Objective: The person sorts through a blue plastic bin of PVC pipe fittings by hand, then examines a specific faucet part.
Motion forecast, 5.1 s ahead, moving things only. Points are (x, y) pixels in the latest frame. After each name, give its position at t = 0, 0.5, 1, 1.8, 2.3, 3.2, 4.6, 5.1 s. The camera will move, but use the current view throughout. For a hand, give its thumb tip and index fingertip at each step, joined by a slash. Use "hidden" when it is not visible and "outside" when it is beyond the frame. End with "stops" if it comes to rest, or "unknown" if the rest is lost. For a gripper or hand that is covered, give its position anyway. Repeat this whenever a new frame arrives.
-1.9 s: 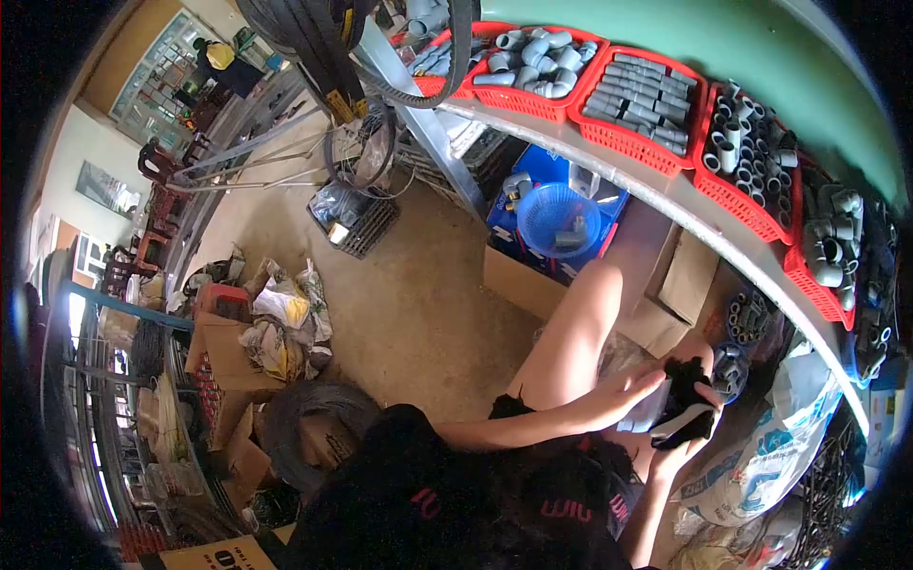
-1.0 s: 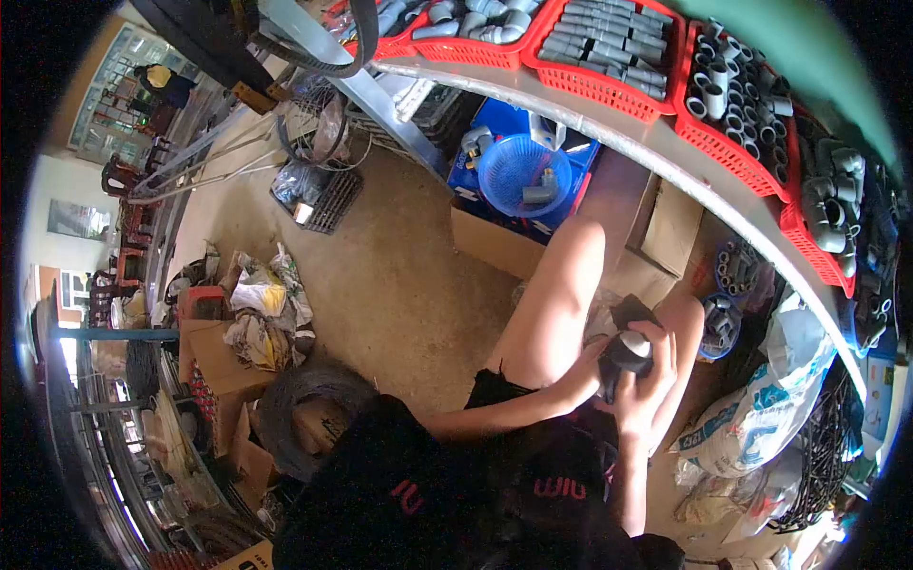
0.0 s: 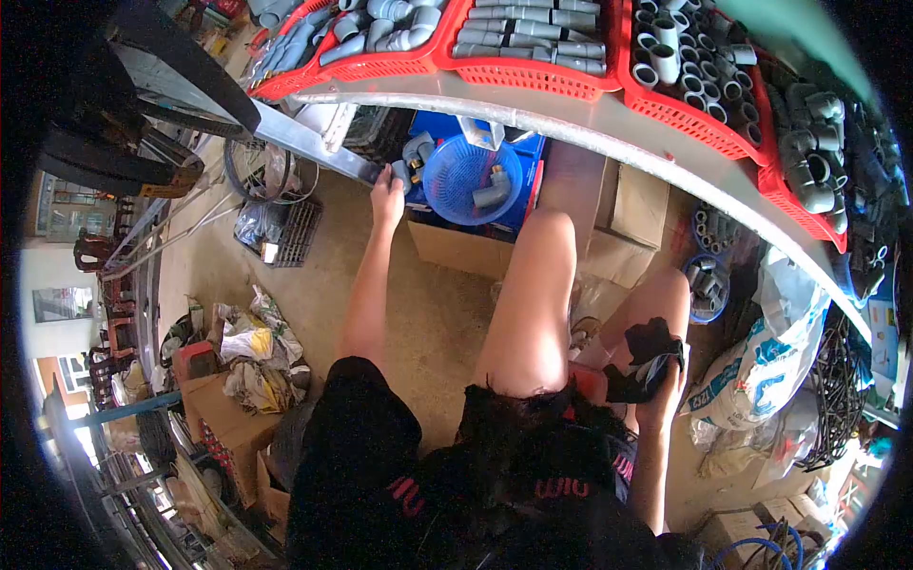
black and white cloth: (645, 362) (649, 362) (646, 362) (638, 361) (657, 369) (651, 369) (626, 370) (640, 347)
grey PVC elbow with brass tip: (494, 192) (494, 192) (494, 192) (494, 192) (493, 192) (630, 391) (601, 384) (599, 370)
left hand: (397, 177)/(387, 164) (405, 182)/(391, 170) (383, 171)/(390, 169) (419, 168)/(397, 158) (484, 191)/(483, 190) (623, 419)/(630, 380) (608, 398)/(597, 380) (586, 375)/(571, 360)
right hand: (673, 357)/(673, 340) (677, 358)/(674, 340) (676, 358)/(672, 341) (671, 359)/(661, 347) (646, 377)/(681, 349) (662, 385)/(678, 363) (612, 414)/(627, 391) (646, 377)/(649, 359)

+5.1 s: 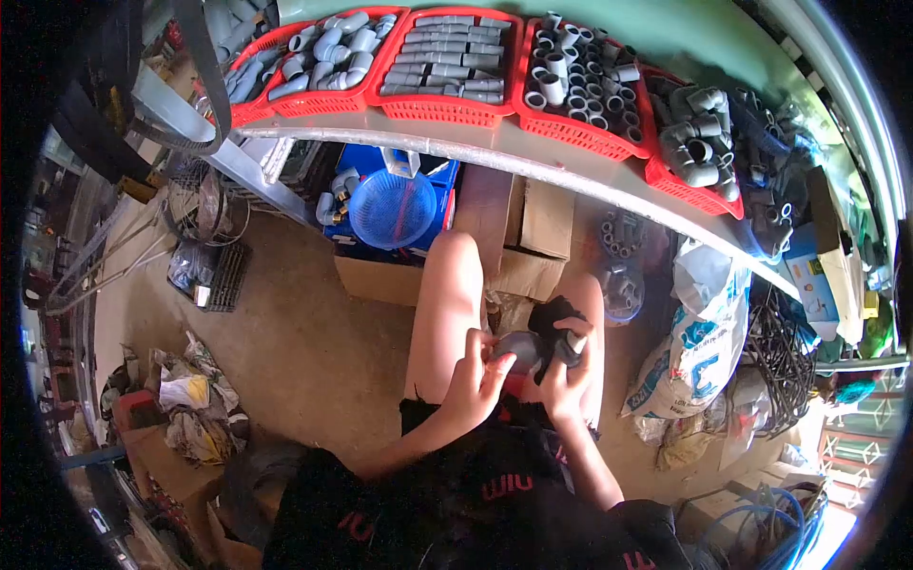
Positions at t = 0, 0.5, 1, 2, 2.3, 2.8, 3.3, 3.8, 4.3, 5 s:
black and white cloth: (556, 331) (498, 51) (468, 76) stops
grey PVC elbow with brass tip: (327, 208) (327, 208) (327, 208) (386, 264) (409, 288) (443, 315) (382, 308) (370, 209) (370, 208) (374, 217)
grey PVC elbow with brass tip: (519, 349) (447, 299) (437, 271) (474, 246) (497, 296) (493, 356) (411, 358) (393, 233) (398, 235) (407, 237)
left hand: (508, 353)/(492, 343) (419, 301)/(441, 327) (399, 261)/(422, 289) (384, 268)/(380, 253) (407, 289)/(408, 276) (444, 326)/(435, 291) (366, 321)/(401, 329) (369, 213)/(361, 214) (374, 215)/(356, 219) (380, 229)/(377, 227)
right hand: (563, 345)/(561, 326) (482, 69)/(481, 21) (426, 288)/(425, 249) (462, 252)/(472, 228) (489, 300)/(493, 260) (513, 344)/(488, 330) (418, 354)/(415, 352) (395, 224)/(417, 207) (405, 216)/(417, 204) (410, 245)/(402, 217)

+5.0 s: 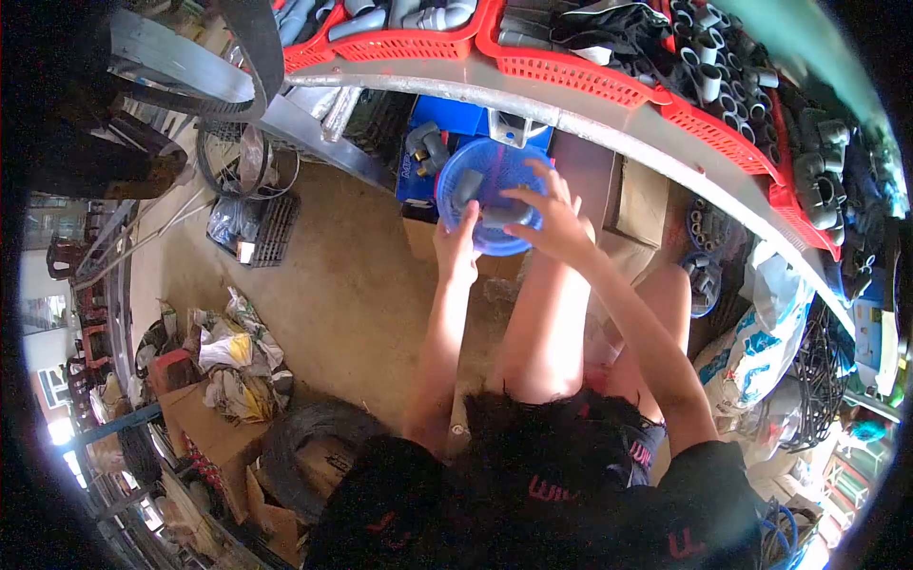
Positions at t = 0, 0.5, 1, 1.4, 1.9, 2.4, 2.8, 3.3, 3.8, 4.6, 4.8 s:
round blue plastic basket: (494, 197) (544, 305) (552, 338) (535, 339) (543, 337) (561, 337) (540, 325) (546, 333) (552, 335) stops
grey PVC elbow with brass tip: (466, 188) (522, 299) (534, 347) (522, 341) (524, 334) (544, 349) (530, 341) (530, 340) (534, 340) (543, 338) (548, 341)
grey PVC elbow with brass tip: (505, 215) (546, 340) (558, 369) (549, 367) (548, 359) (559, 368) (543, 360) hidden hidden (553, 368) (564, 370)
bunch of grey brass-tipped PVC elbows: (427, 147) (427, 147) (427, 147) (428, 152) (516, 264) (575, 349) (572, 351) (561, 352) (569, 347) (580, 333) (589, 338)
left hand: (475, 205)/(468, 199) (513, 313)/(503, 290) (511, 343)/(511, 326) (497, 345)/(492, 325) (498, 337)/(496, 318) (528, 342)/(522, 323) (505, 334)/(501, 317) (513, 342)/(507, 324) (533, 347)/(514, 316) (541, 343)/(521, 308) (547, 345)/(526, 311)
right hand: (515, 230)/(508, 196) (558, 365)/(555, 339) (455, 227)/(430, 188) (446, 179)/(415, 158) (539, 311)/(496, 271) (583, 382)/(562, 321) (584, 373)/(588, 335) (556, 385)/(561, 352) (559, 372)/(569, 348) (570, 367)/(564, 343) (592, 334)/(597, 310)

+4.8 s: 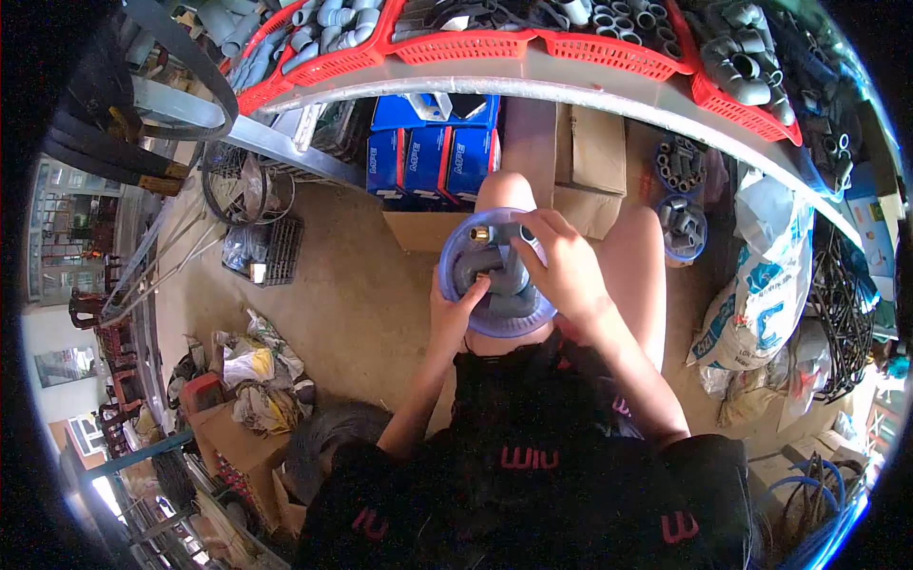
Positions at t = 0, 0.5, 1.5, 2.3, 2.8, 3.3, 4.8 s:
round blue plastic basket: (499, 272) (505, 273) (597, 265) (681, 220) (624, 174) (654, 190) (775, 290)
grey PVC elbow with brass tip: (474, 265) (479, 266) (573, 251) (666, 225) (611, 180) (645, 201) hidden
bunch of grey brass-tipped PVC elbows: (508, 254) (510, 258) (624, 265) (697, 218) (639, 171) (676, 193) hidden
left hand: (486, 277)/(466, 252) (489, 279)/(471, 256) (507, 239)/(523, 224) (546, 267)/(538, 217) (553, 262)/(543, 211) (558, 263)/(541, 214) (546, 265)/(546, 215)
right hand: (516, 254)/(514, 229) (520, 261)/(526, 241) (647, 310)/(653, 275) (681, 253)/(690, 250) (628, 201)/(640, 199) (664, 227)/(673, 221) (769, 302)/(764, 305)

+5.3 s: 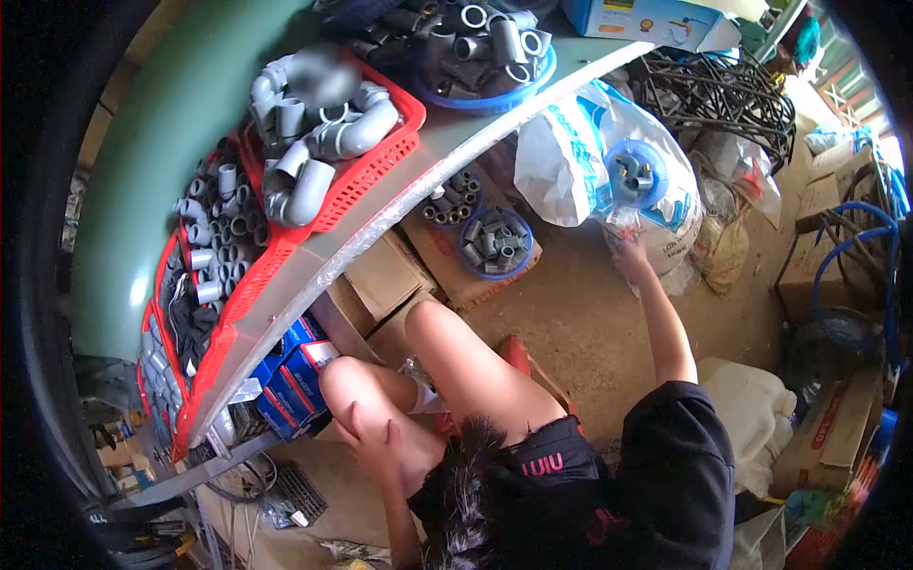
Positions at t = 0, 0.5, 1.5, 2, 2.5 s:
round blue plastic basket: (635, 174) (635, 174) (661, 156) stops
right hand: (618, 238)/(626, 231) (641, 206)/(631, 212) (652, 177)/(648, 175) (644, 191)/(647, 198) (525, 319)/(527, 288)

